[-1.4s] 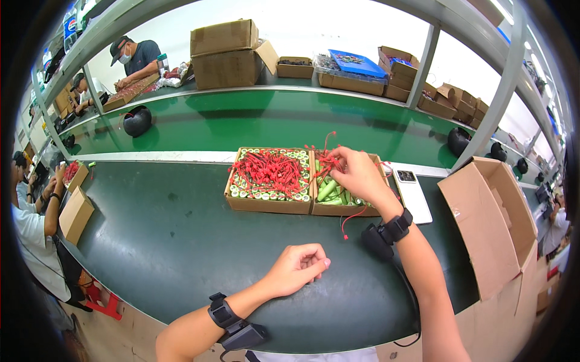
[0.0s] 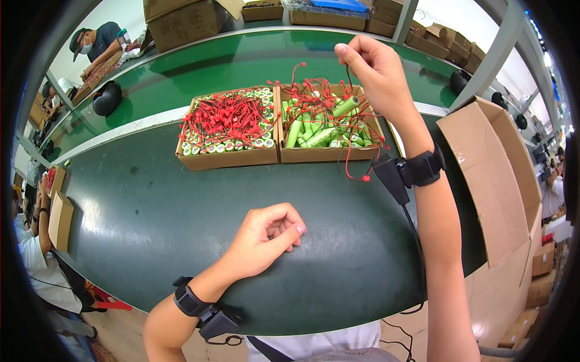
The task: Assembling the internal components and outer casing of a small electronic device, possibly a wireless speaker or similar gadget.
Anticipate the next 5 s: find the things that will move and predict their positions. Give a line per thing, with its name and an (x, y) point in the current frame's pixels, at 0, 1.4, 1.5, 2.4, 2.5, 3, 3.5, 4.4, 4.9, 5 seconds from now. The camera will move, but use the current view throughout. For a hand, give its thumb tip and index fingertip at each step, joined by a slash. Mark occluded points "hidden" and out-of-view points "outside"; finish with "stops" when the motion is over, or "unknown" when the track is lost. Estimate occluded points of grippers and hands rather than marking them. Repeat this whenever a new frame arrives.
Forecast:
green battery with red lead: hidden (288, 206) (281, 214) (271, 189) (274, 190) (274, 202) (252, 198) (224, 173) (247, 180) (254, 181)
green battery with red lead: (345, 107) (284, 181) (279, 181) (296, 227) (298, 224) (282, 209) (258, 205) (230, 182) (239, 189) (244, 191)
green battery with red lead: hidden (290, 220) (291, 229) (302, 193) (302, 193) (301, 199) (319, 193) stops
left hand: (303, 227)/(300, 233) (314, 245)/(310, 190) (305, 231)/(302, 199) (284, 243)/(273, 176) (290, 239)/(277, 177) (282, 215)/(271, 201) (253, 210)/(253, 188) (231, 185)/(225, 162) (239, 193)/(243, 170) (245, 196)/(254, 169)
right hand: (339, 48)/(345, 62) (299, 73)/(314, 96) (297, 79)/(308, 106) (316, 185)/(303, 176) (310, 185)/(302, 177) (308, 193)/(310, 186) (314, 171)/(313, 163) (365, 121)/(368, 113) (345, 204)/(346, 191) (343, 212)/(344, 198)

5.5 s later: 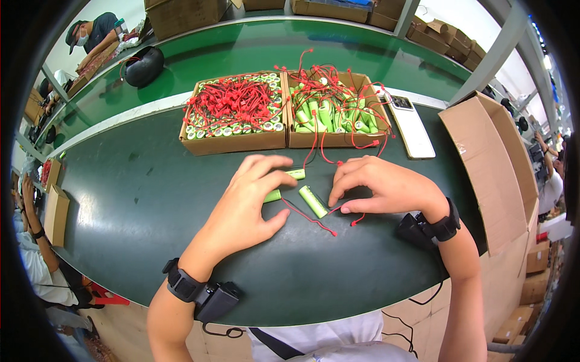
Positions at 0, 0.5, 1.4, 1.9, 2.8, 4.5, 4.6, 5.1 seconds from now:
green battery with red lead: (290, 176) (262, 173) (265, 172) (264, 173) (263, 173) (263, 177) (265, 178) (268, 182)
green battery with red lead: (269, 196) (256, 198) stops
left hand: (283, 207)/(291, 181) (277, 208)/(262, 189) (283, 208)/(264, 192) unknown
right hand: (347, 209)/(338, 200) (335, 171)/(332, 140) (349, 85)/(346, 85) (337, 129)/(335, 73) (367, 117)/(356, 75) (370, 65)/(375, 56) (396, 57)/(396, 51) (352, 223)/(348, 201)

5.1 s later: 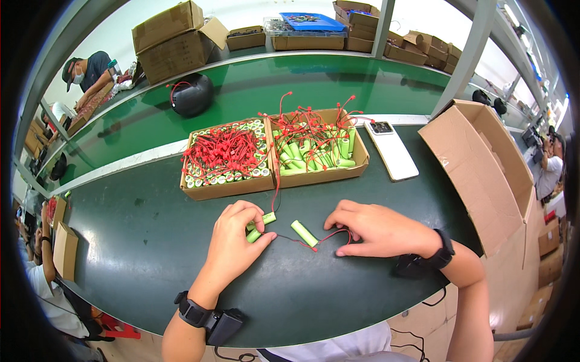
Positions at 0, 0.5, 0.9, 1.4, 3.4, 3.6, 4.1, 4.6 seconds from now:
green battery with red lead: (263, 221) (262, 222) (258, 226) (269, 227) (267, 209) (264, 210) (264, 201) (261, 210)
green battery with red lead: (253, 235) (254, 237) (253, 240) (256, 241) (262, 254) stops
left hand: (269, 236)/(257, 230) (268, 236)/(259, 230) (269, 237)/(257, 228) (268, 238)/(269, 220) (276, 204)/(272, 195) (277, 207)/(263, 196) (267, 198)/(260, 173) (276, 210)/(247, 186)
right hand: (342, 249)/(337, 230) (337, 248)/(334, 239) (334, 242)/(333, 237) (339, 233)/(338, 228) (344, 212)/(344, 219) stops

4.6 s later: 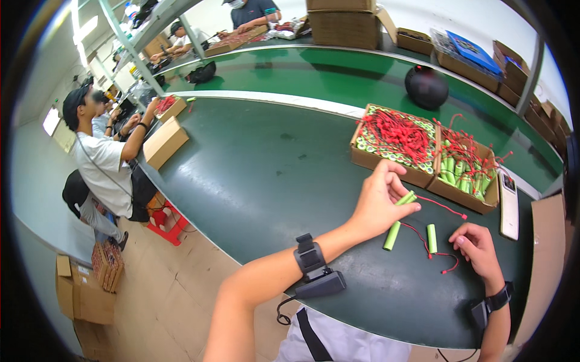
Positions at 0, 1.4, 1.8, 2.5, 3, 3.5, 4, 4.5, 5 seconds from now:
green battery with red lead: (405, 200) (420, 205) (416, 204) (413, 213) (414, 212) (424, 220) stops
left hand: (416, 206)/(403, 174) (416, 210)/(422, 199) (411, 210)/(415, 198) (411, 221)/(417, 209) (414, 217)/(418, 205) (409, 223)/(417, 212) (409, 212)/(409, 209) (412, 214)/(411, 212) (413, 216)/(411, 213)
right hand: (457, 238)/(453, 243) (453, 240)/(448, 243) (453, 240)/(448, 243) (454, 239)/(449, 244) (453, 241)/(449, 244) (454, 240)/(449, 243) (451, 170)/(455, 150) (397, 131)/(392, 111) (401, 118)/(393, 108)

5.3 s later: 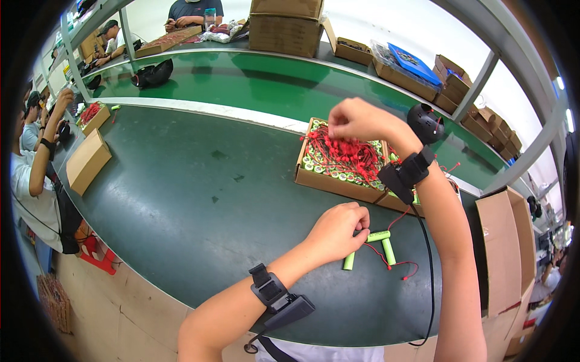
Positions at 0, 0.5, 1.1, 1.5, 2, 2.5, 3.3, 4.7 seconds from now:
cardboard tray of upright packed batteries: (343, 159) (343, 159) (344, 158) (326, 170) (311, 186) (310, 178) (303, 169) (320, 158)
left hand: (365, 231)/(362, 227) (366, 225)/(360, 226) (334, 184)/(298, 140) (315, 200)/(282, 122) (281, 230)/(265, 159) (297, 260)/(268, 173) (286, 198)/(261, 144) (300, 196)/(283, 141)
right hand: (334, 133)/(337, 131) (336, 141)/(340, 137) (351, 122)/(365, 134) (308, 125)/(318, 135) (376, 164)/(373, 151) (362, 136)/(346, 146) (373, 202)/(365, 174) (439, 229)/(441, 200)

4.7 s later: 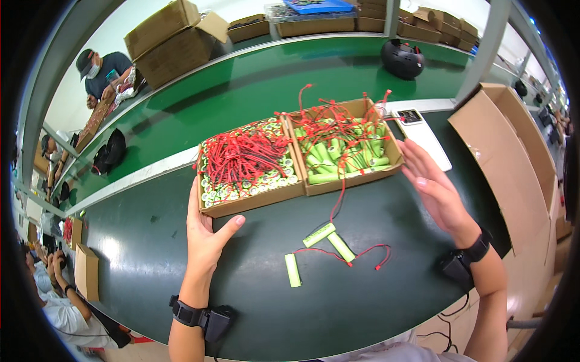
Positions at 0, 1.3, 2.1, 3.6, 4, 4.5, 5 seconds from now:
cardboard tray of upright packed batteries: (248, 167) (253, 165) (255, 162) (248, 163) (252, 159) (255, 160) (277, 159)
cardboard tray of loose batteries: (344, 145) (344, 145) (344, 145) (344, 145) (344, 145) (344, 145) (375, 134)
white smartphone: (422, 138) (425, 118) (436, 120) (453, 151) (451, 145) (464, 157) (464, 157)
left hand: (244, 218)/(205, 173) (230, 211)/(203, 171) (228, 209)/(204, 170) (227, 212)/(202, 170) (231, 212)/(205, 169) (209, 196)/(209, 168) (232, 190)/(230, 185)
right hand: (414, 179)/(405, 139) (430, 140)/(435, 133) (451, 125)/(439, 124) (458, 182)/(464, 160) (452, 174)/(462, 151) (433, 139)/(411, 136) (439, 145)/(417, 139)

